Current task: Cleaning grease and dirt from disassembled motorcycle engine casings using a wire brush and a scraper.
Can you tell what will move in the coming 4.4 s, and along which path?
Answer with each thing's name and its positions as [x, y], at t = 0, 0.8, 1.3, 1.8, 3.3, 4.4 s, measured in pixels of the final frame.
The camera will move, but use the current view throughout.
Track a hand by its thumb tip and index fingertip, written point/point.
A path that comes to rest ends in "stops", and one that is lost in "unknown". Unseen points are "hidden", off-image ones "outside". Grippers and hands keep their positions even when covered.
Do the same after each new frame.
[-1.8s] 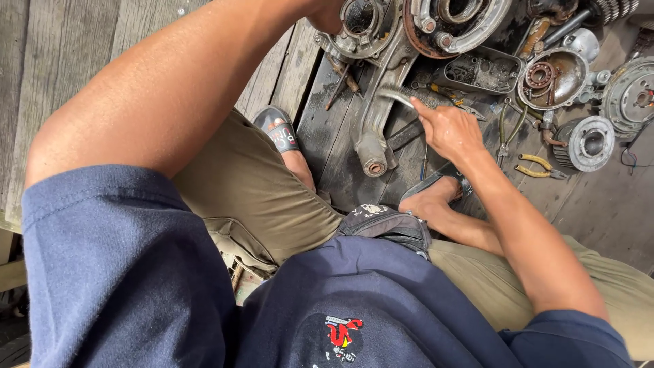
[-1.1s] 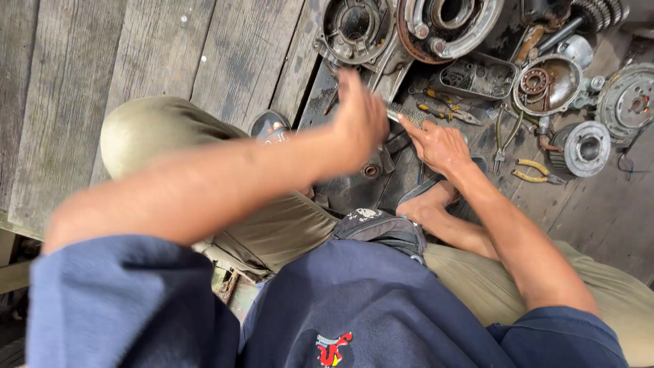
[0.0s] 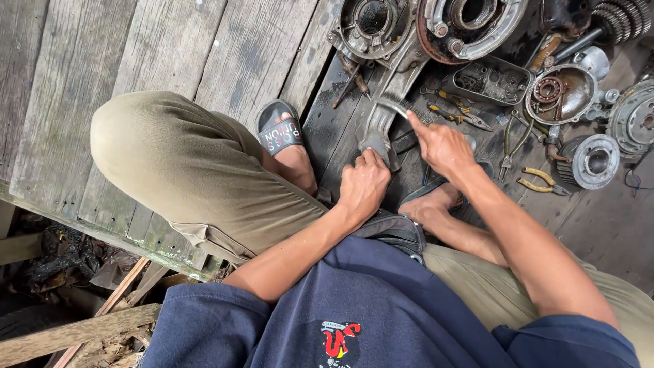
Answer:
wire brush with red handle: [406, 113] [396, 119] [395, 123] [398, 120] [404, 136] [413, 140]
right hand: [422, 128]/[409, 115] [416, 135]/[406, 130] [418, 138]/[408, 132] [430, 128]/[414, 126] [428, 156]/[409, 138] [426, 160]/[416, 145]

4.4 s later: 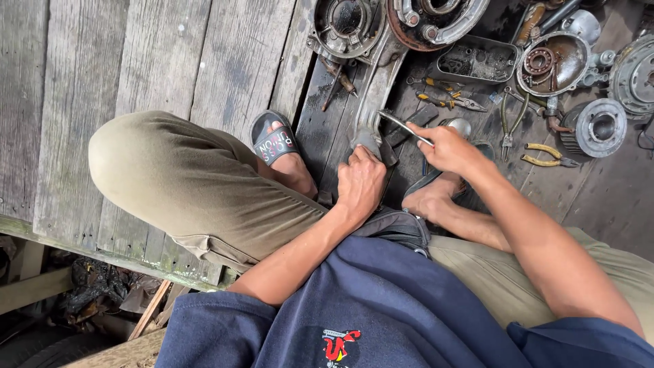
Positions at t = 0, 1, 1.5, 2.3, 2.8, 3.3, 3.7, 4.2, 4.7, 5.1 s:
wire brush with red handle: [407, 129] [388, 134] [391, 133] [410, 134] [389, 131] [391, 138] [402, 130] [387, 144] [391, 159] [380, 128]
metal engine casing with brake drum: [384, 49] [383, 49] [385, 51] [386, 55] [386, 55] [384, 57] [390, 63] [390, 62] [388, 51] [393, 58]
left hand: [363, 159]/[358, 145] [360, 158]/[356, 144] [361, 159]/[358, 143] [365, 163]/[360, 149] [373, 172]/[357, 149] [371, 169]/[357, 147] [375, 169]/[354, 142] [375, 167]/[354, 141] [376, 162]/[354, 137] [370, 162]/[352, 136]
right hand: [423, 147]/[411, 133] [407, 170]/[395, 140] [407, 164]/[400, 143] [419, 146]/[412, 133] [406, 144]/[392, 130] [414, 148]/[397, 133] [412, 145]/[401, 129] [394, 162]/[392, 153] [395, 171]/[396, 170] [390, 136]/[395, 146]

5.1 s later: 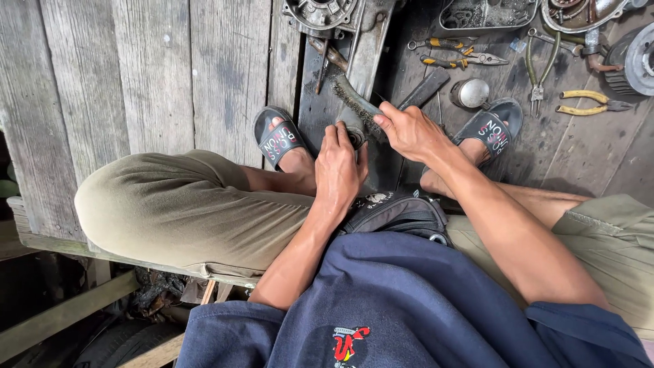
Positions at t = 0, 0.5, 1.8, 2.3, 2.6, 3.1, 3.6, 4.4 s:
wire brush with red handle: [368, 108] [308, 53] [345, 63] [388, 127] [379, 53] [414, 93] [411, 97] [387, 91]
metal engine casing with brake drum: [368, 24] [369, 20] [366, 22] [360, 29] [352, 29] [365, 22] [363, 26] [376, 14]
right hand: [379, 116]/[389, 126] [324, 71]/[331, 82] [355, 83]/[362, 93] [394, 131]/[401, 131] [387, 74]/[393, 91] [418, 110]/[415, 117] [414, 110]/[417, 107] [398, 90]/[392, 84]

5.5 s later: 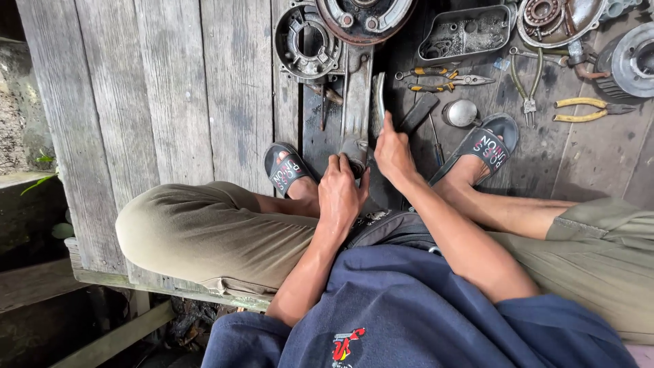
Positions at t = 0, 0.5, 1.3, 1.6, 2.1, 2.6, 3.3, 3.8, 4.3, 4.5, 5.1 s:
wire brush with red handle: [381, 106] [382, 95] [378, 94] [370, 107] [376, 116] [386, 126] [378, 124] [406, 125] [412, 137] [414, 142] [410, 122]
metal engine casing with brake drum: [355, 59] [354, 57] [353, 60] [353, 59] [352, 61] [351, 58] [353, 58] [345, 58] [338, 54] [340, 51] [344, 56]
left hand: [368, 171]/[342, 154] [370, 172]/[344, 154] [378, 176]/[354, 156] [380, 173]/[360, 155] [373, 175]/[362, 157] [377, 175]/[353, 155] [377, 174]/[354, 160] [378, 157]/[350, 142] [387, 120]/[352, 101] [392, 110]/[358, 97] [382, 144]/[349, 128]
right hand: [383, 136]/[385, 116] [382, 120]/[387, 100] [382, 124]/[382, 98] [381, 146]/[379, 115] [392, 142]/[386, 120] [404, 143]/[396, 127] [393, 147]/[382, 127] [419, 144]/[413, 124] [417, 148]/[412, 129] [415, 152]/[412, 142] [416, 140]/[417, 119]

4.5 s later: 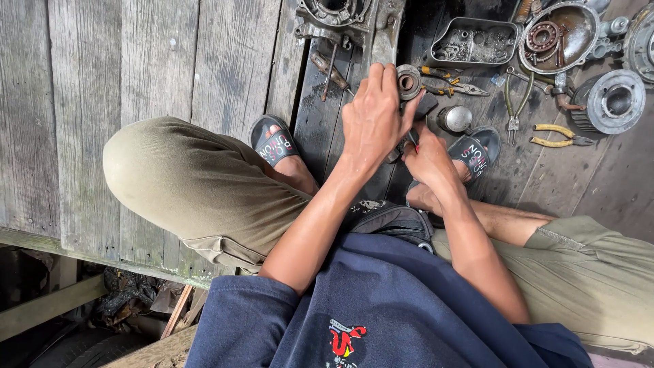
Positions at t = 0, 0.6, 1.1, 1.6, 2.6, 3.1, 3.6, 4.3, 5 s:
wire brush with red handle: [412, 137] [414, 116] [405, 46] [400, 58] [405, 54] [406, 42] [415, 42] [370, 31] [425, 41]
metal engine casing with brake drum: [382, 20] [377, 31] [370, 33] [369, 34] [367, 33] [367, 33] [365, 33] [364, 35] [367, 29]
left hand: [417, 94]/[386, 73] [392, 129]/[363, 106] [376, 145]/[355, 131] [375, 146]/[355, 134] [376, 147]/[358, 136] [376, 144]/[357, 135] [376, 143]/[356, 135] [376, 143]/[356, 130] [379, 146]/[357, 126]
right hand: [412, 147]/[410, 137] [418, 134]/[420, 115] [412, 63]/[407, 46] [416, 68]/[408, 53] [420, 69]/[414, 54] [418, 58]/[413, 44] [428, 55]/[425, 44] [386, 46]/[385, 34] [442, 55]/[442, 44]

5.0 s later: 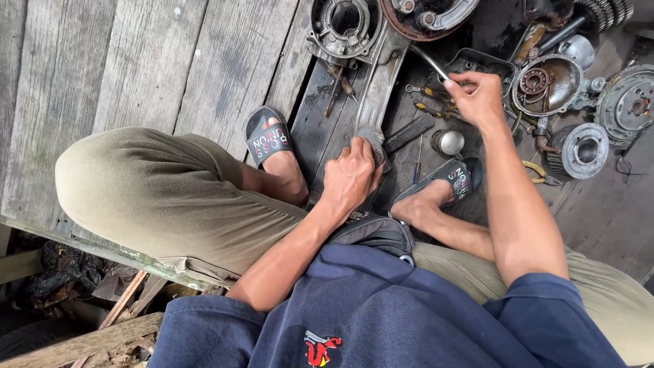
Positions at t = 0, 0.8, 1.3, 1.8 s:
wire brush with red handle: [435, 68] [439, 61] [428, 44] [432, 53]
metal engine casing with brake drum: [386, 49] [372, 39] [364, 36] [371, 39]
left hand: [379, 166]/[360, 143] [388, 157]/[365, 128] [404, 140]/[381, 105] [402, 142]/[379, 105]
right hand: [449, 86]/[450, 75] [456, 78]/[453, 68] [447, 70]/[442, 53] [444, 77]/[442, 60]

